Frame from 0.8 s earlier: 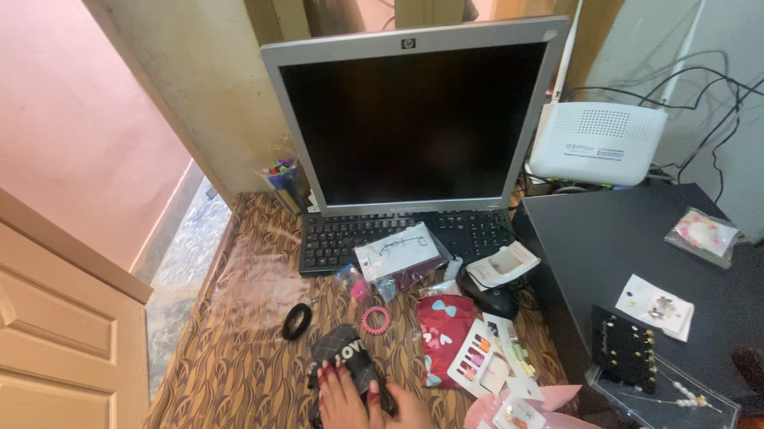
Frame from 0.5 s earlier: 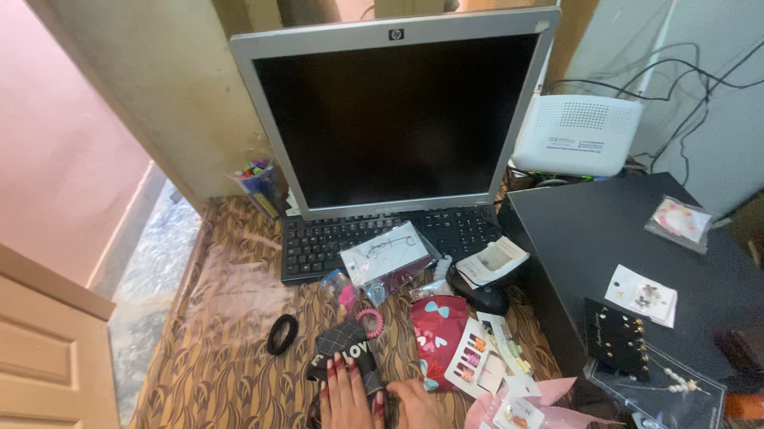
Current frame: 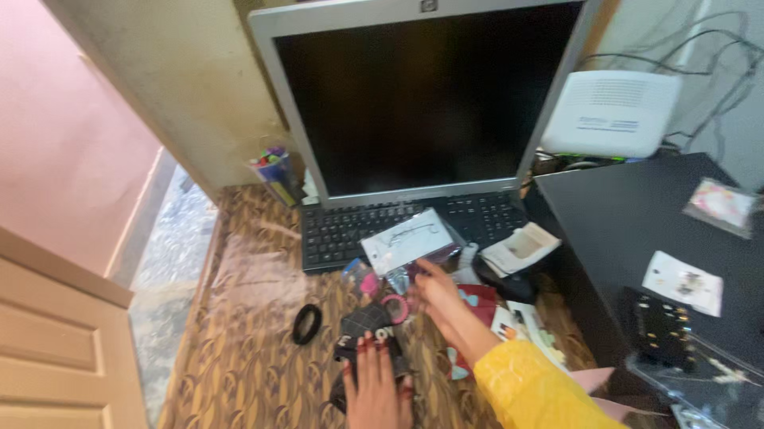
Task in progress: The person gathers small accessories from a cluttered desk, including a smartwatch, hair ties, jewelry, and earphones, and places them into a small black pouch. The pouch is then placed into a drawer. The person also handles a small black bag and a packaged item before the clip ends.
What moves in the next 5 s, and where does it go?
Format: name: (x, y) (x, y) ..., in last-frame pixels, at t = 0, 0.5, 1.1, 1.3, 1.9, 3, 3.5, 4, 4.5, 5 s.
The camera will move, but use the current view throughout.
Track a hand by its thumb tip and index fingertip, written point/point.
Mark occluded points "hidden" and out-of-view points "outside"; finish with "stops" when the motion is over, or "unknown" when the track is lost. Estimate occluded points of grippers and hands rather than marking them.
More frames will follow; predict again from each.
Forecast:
white necklace card in plastic sleeve: (406, 241) (407, 236) (447, 279) (487, 309) (561, 330) hidden outside outside outside outside
maroon necklace card in plastic sleeve: (432, 255) (434, 246) (491, 281) (543, 325) (745, 394) outside outside outside outside outside
small black LOVE pouch: (370, 361) (375, 356) (418, 381) stops
left hand: (407, 384)/(376, 340) (416, 381)/(382, 343) (412, 349)/(400, 331) (450, 330)/(447, 314) (525, 342)/(506, 319) outside outside outside outside outside
right hand: (419, 278)/(420, 264) (407, 246)/(434, 270) (465, 299)/(466, 294) (520, 336)/(522, 322) outside/(759, 423) outside outside outside outside outside

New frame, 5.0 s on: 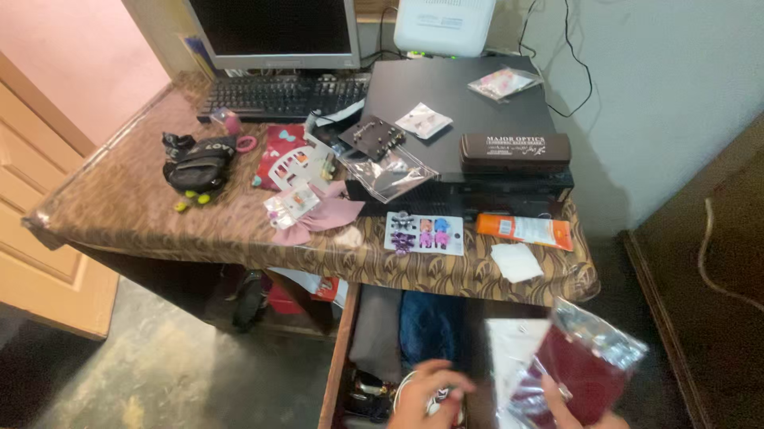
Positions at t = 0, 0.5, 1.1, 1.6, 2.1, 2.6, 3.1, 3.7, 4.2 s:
white necklace card in plastic sleeve: (516, 363) (484, 330) (475, 322) (457, 302) (451, 308) (451, 308) hidden hidden hidden
maroon necklace card in plastic sleeve: (579, 367) (554, 355) (542, 362) (491, 337) (474, 320) (487, 315) (467, 300) hidden hidden
clear packet with bead necklace: (392, 174) (392, 174) (392, 174) (392, 174) (392, 174) (392, 174) (392, 174) (392, 174) (387, 200)
left hand: (449, 402)/(461, 390) (475, 358)/(474, 330) (483, 356)/(484, 319) (456, 356)/(457, 325) (463, 365)/(459, 344) (466, 365)/(466, 335) (462, 349)/(465, 312) (365, 234)/(360, 228) (379, 216)/(382, 229)
right hand: (549, 381)/(553, 369) (551, 364)/(563, 354) (565, 377)/(582, 364) (517, 349)/(513, 320) (478, 340)/(474, 304) (471, 337)/(475, 306) (478, 327)/(476, 297) (441, 260)/(442, 249) (423, 211)/(412, 222)

